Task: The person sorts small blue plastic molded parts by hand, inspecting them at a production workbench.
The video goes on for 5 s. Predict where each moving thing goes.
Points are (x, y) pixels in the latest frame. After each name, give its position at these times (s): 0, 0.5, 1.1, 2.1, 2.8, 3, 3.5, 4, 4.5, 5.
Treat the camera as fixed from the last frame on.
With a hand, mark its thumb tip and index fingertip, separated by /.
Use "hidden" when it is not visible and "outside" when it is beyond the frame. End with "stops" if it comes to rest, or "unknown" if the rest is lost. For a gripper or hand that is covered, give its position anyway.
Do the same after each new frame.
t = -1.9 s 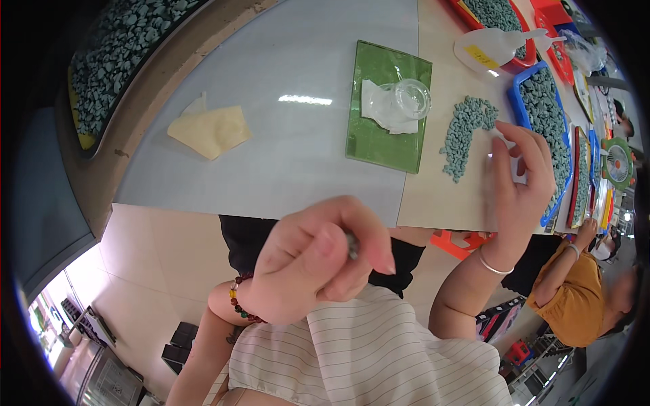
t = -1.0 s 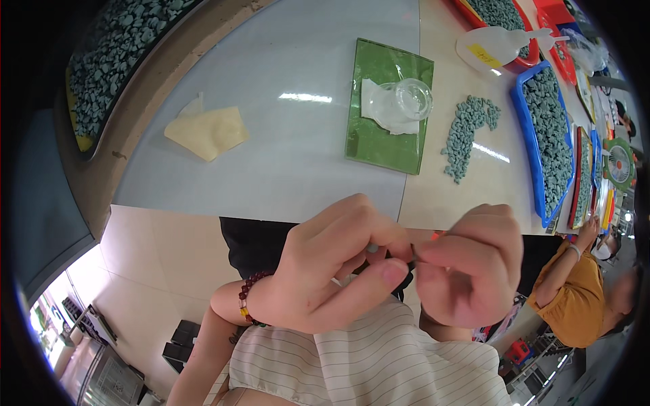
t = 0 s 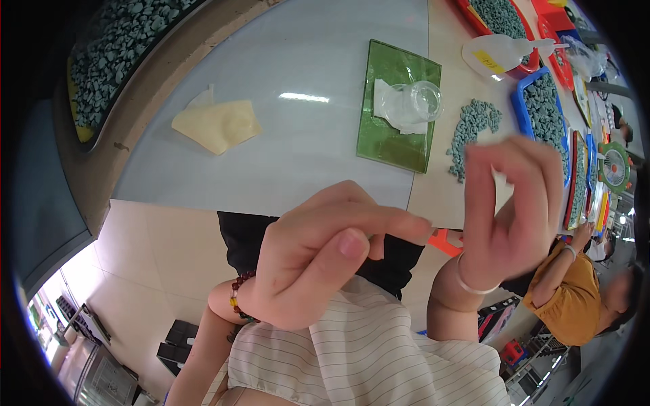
first handful of blue plastic parts: (347, 245) (315, 243) (324, 250) (309, 273) (322, 268) (317, 271) (338, 260) (297, 251) hidden hidden
tiny blue plastic part: (422, 178) (425, 111) (436, 249) (397, 268) (407, 277) (404, 274) (439, 262) hidden hidden hidden
blue molded plastic part: hidden hidden (393, 249) (391, 275) (398, 282) (399, 281) (436, 265) hidden hidden hidden
left hand: (383, 246)/(396, 233) (344, 294)/(353, 262) (380, 260)/(378, 238) (392, 287)/(372, 266) (393, 297)/(382, 266) (397, 296)/(385, 268) (374, 275)/(380, 249) (281, 164)/(310, 151) (350, 204)/(354, 227) (390, 252)/(388, 247)
right hand: (452, 172)/(474, 165) (453, 116)/(461, 111) (429, 246)/(428, 230) (383, 268)/(411, 262) (399, 287)/(436, 292) (387, 292)/(427, 293) (437, 244)/(464, 219) (507, 140)/(510, 136) (492, 137)/(495, 132) (489, 165)/(497, 162)

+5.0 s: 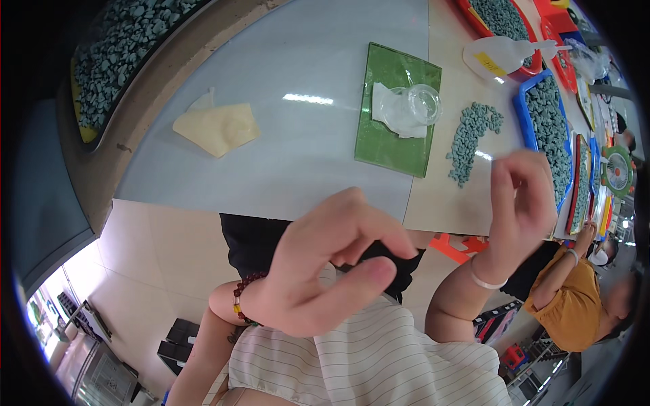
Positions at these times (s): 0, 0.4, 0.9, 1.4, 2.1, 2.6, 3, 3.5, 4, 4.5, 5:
tiny blue plastic part: hidden (421, 275) (418, 274) (402, 270) (432, 115) (455, 226) (428, 258) (381, 278) (378, 287) (476, 230) hidden
blue molded plastic part: hidden hidden hidden hidden (334, 251) (339, 253) (353, 265) (370, 278) (373, 292) (473, 234) hidden
left hand: (388, 259)/(386, 253) (406, 281)/(410, 266) (400, 279)/(400, 268) (392, 267)/(384, 260) (320, 262)/(352, 227) (353, 281)/(353, 259) (377, 268)/(362, 246) (368, 299)/(347, 270) (377, 315)/(352, 283) (371, 308)/(351, 246) (326, 252)/(374, 256)
right hand: (492, 170)/(501, 167) (408, 258)/(422, 268) (409, 266)/(424, 266) (394, 271)/(412, 263) (451, 118)/(456, 111) (455, 220)/(452, 208) (420, 257)/(423, 241) (373, 271)/(388, 264) (373, 287)/(384, 279) (460, 234)/(487, 205) (510, 140)/(515, 133)

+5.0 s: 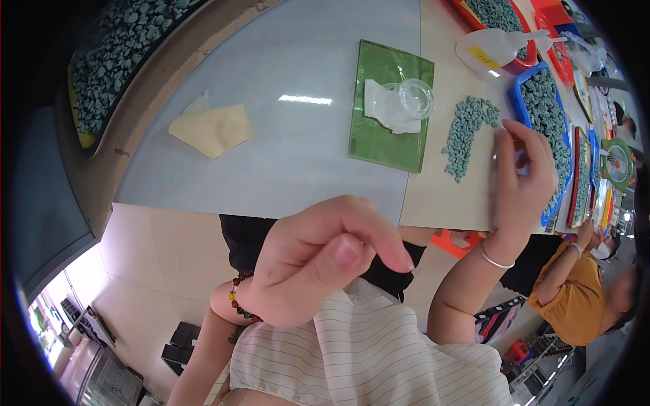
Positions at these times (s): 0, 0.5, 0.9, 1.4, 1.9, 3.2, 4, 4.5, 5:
first handful of blue plastic parts: (337, 245) (345, 240) (325, 249) hidden hidden (310, 253) hidden hidden (337, 261)
tiny blue plastic part: hidden hidden hidden (390, 257) (392, 267) (420, 251) (396, 261) (387, 266) (403, 286)
blue molded plastic part: hidden hidden hidden hidden hidden (334, 252) (387, 263) (383, 273) (401, 286)
left hand: (340, 247)/(386, 251) (356, 259)/(381, 260) (374, 266)/(368, 253) (377, 266)/(373, 259) (373, 270)/(372, 265) (345, 261)/(372, 237) (377, 279)/(368, 253) (385, 288)/(367, 270) (389, 284)/(402, 255)
right hand: (513, 136)/(518, 129) (498, 132)/(502, 130) (492, 137)/(499, 137) (382, 246)/(405, 251) (388, 266)/(402, 257) (411, 247)/(426, 236) (389, 247)/(405, 249) (386, 263)/(404, 263) (375, 290)/(404, 257)

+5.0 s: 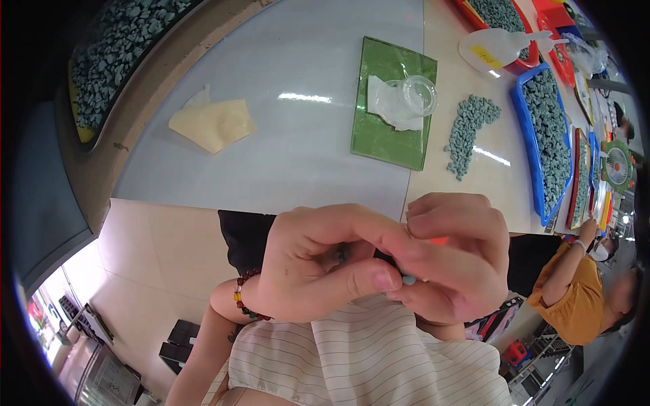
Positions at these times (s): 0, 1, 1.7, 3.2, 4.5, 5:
tiny blue plastic part: hidden hidden (423, 263) (466, 125) (408, 262) (420, 262)
blue molded plastic part: hidden hidden hidden hidden (404, 265) (422, 269)
left hand: (395, 278)/(408, 248) (314, 215)/(357, 279) (388, 262)/(399, 257) (377, 297)/(393, 259) (399, 272)/(387, 252) (398, 271)/(420, 239)
right hand: (380, 284)/(410, 250) (507, 132)/(509, 124) (417, 256)/(429, 250) (472, 132)/(477, 130) (412, 259)/(426, 246) (393, 269)/(425, 239)

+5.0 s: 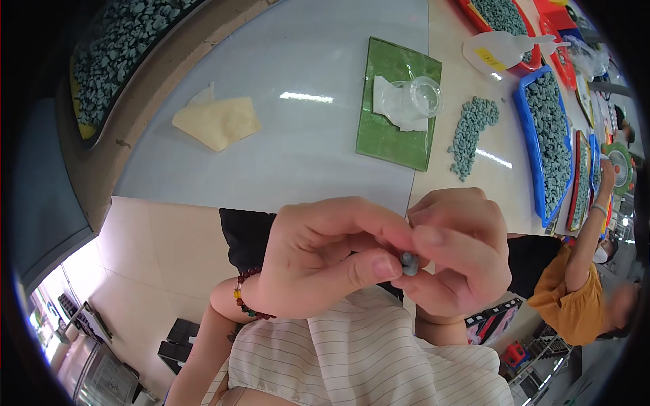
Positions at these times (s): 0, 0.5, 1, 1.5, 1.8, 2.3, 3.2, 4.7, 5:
left hand: (386, 268)/(407, 236) (335, 241)/(354, 206) outside outside outside unknown
right hand: (382, 266)/(411, 237) (567, 161)/(575, 154) (502, 170)/(508, 156) (489, 174)/(488, 161) (489, 175)/(488, 161) (478, 185)/(489, 173) (472, 191)/(478, 187) (476, 194)/(481, 189) (603, 184)/(592, 178)

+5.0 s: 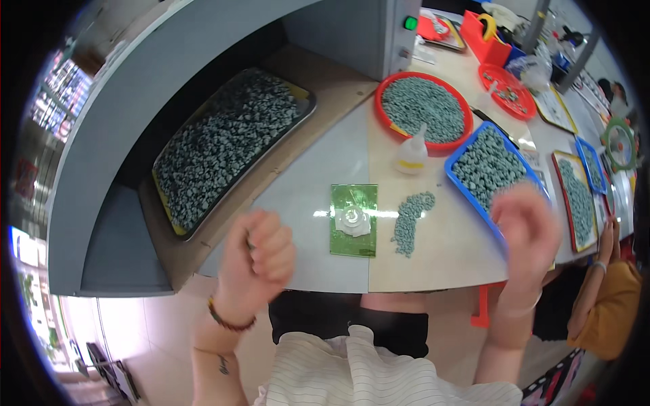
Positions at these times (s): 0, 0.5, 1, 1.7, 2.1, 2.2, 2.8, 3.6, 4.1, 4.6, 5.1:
second handful of blue plastic parts: hidden hidden hidden hidden (300, 314) (303, 314) (347, 305) (336, 318) (324, 311) (312, 306) (303, 303)
tiny blue plastic part: hidden hidden hidden hidden hidden hidden (368, 305) (366, 312) (369, 263) (371, 217) hidden
left hand: (260, 208)/(248, 242) (241, 272)/(246, 307) (233, 276)/(242, 309) (262, 278)/(263, 305) (306, 289)/(309, 312) (307, 291)/(311, 314) (364, 306)/(372, 303) (362, 319)/(358, 317) (347, 314)/(354, 314) (323, 307)/(337, 311) (321, 305)/(329, 307)
right hand: (504, 205)/(499, 207) (406, 63)/(416, 53) (407, 59)/(414, 56) (457, 112)/(453, 95) (456, 196)/(450, 188) (454, 198)/(449, 192) (364, 304)/(369, 298) (360, 316)/(370, 306) (374, 276)/(378, 274) (384, 214)/(376, 213) (381, 226)/(376, 226)

